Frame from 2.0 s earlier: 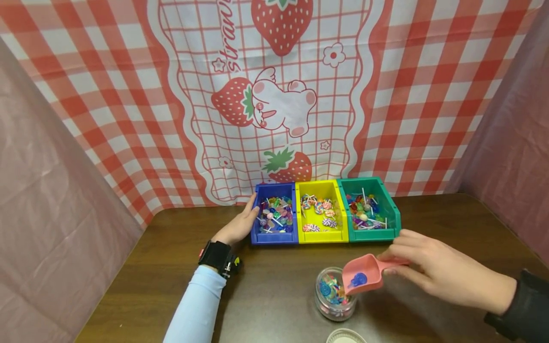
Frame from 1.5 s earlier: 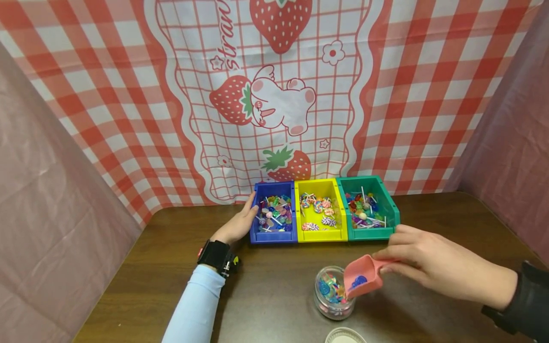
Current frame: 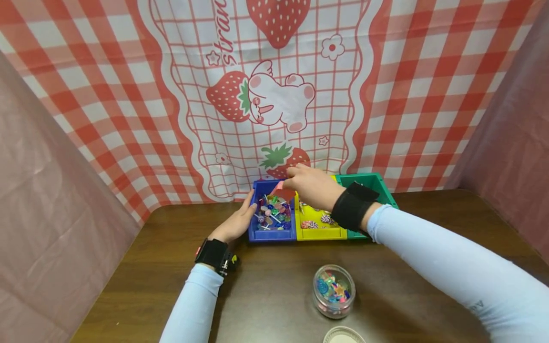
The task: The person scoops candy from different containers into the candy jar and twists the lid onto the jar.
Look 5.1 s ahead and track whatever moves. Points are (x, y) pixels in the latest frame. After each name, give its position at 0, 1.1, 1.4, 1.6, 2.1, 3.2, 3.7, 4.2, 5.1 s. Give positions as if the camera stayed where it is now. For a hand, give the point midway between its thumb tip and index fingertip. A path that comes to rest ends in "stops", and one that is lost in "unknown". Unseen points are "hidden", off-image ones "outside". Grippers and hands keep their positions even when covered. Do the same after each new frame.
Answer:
pink plastic scoop: (282, 192) (282, 211) (279, 212) (280, 214) (278, 213) (276, 214) (275, 213) (275, 209) (286, 196)
right hand: (293, 191) (279, 203) (283, 201) (289, 199) (290, 200) (290, 208) (289, 208) (294, 206) (311, 200)

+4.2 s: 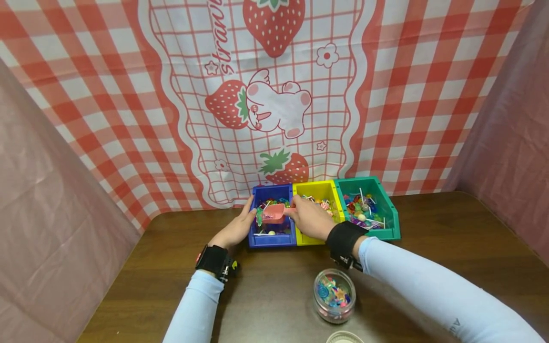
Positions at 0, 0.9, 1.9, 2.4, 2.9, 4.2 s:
pink plastic scoop: (274, 213) (285, 200) (357, 260) (361, 274) (360, 276) (314, 217)
right hand: (293, 210) (310, 204) (386, 260) (390, 271) (383, 275) (332, 214)

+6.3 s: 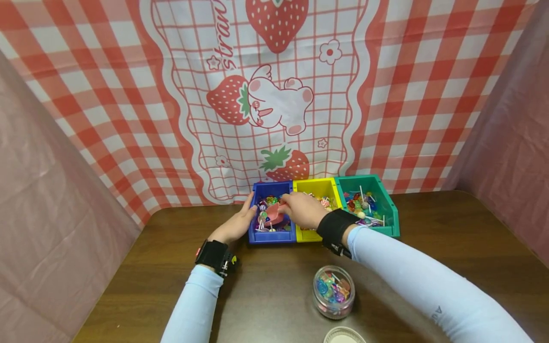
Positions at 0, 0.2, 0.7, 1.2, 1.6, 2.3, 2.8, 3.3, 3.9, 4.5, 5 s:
pink plastic scoop: (275, 214) (275, 213) (274, 213) (271, 214) (271, 214) (270, 211) (274, 207) (280, 200) (301, 197) (348, 253) (364, 272)
right hand: (285, 208) (286, 208) (284, 208) (281, 212) (286, 208) (285, 208) (292, 205) (302, 199) (326, 199) (375, 248) (389, 268)

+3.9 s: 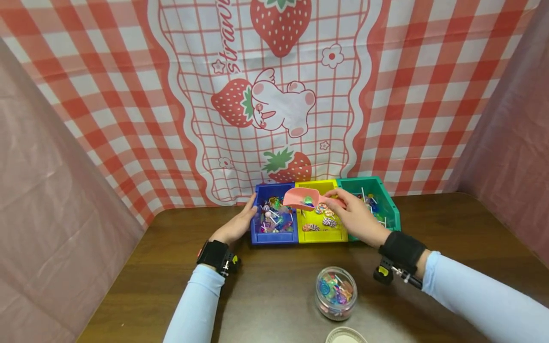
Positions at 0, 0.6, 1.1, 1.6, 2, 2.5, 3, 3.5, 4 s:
pink plastic scoop: (303, 198) (350, 253) (365, 272) (365, 272) (365, 272) (372, 248) (375, 221) (372, 216) (372, 216)
right hand: (328, 200) (377, 249) (390, 268) (394, 273) (399, 282) (396, 271) (388, 242) (381, 236) (380, 238)

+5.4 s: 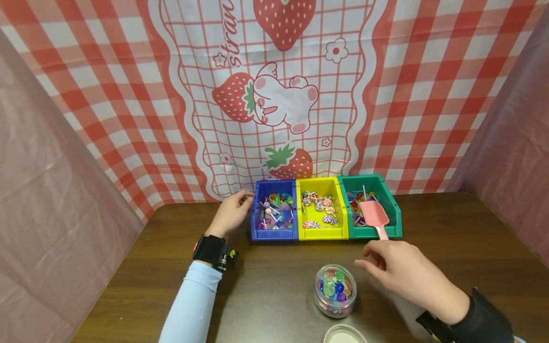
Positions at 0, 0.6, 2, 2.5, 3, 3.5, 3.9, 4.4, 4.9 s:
round white jar lid: (345, 335) (345, 335) (335, 339) (328, 331) (334, 301) (338, 275) (338, 276) (336, 280) (336, 280)
left hand: (259, 196) (306, 221) (339, 286) stops
right hand: (363, 264) (338, 341) outside outside (343, 315) (351, 296) (337, 291) (334, 294) (334, 295)

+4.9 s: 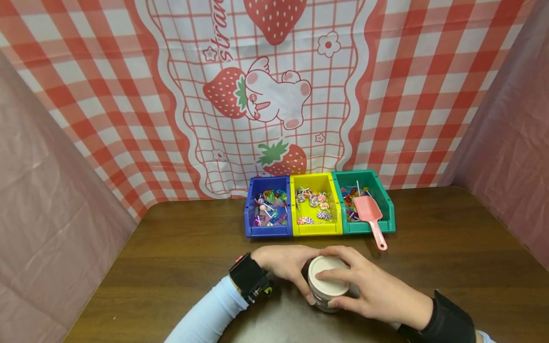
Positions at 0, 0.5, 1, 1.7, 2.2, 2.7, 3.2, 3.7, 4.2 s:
right hand: (327, 290) (334, 289) (339, 294) (336, 296) (337, 292) (342, 295) (340, 292) (334, 291) (333, 291)

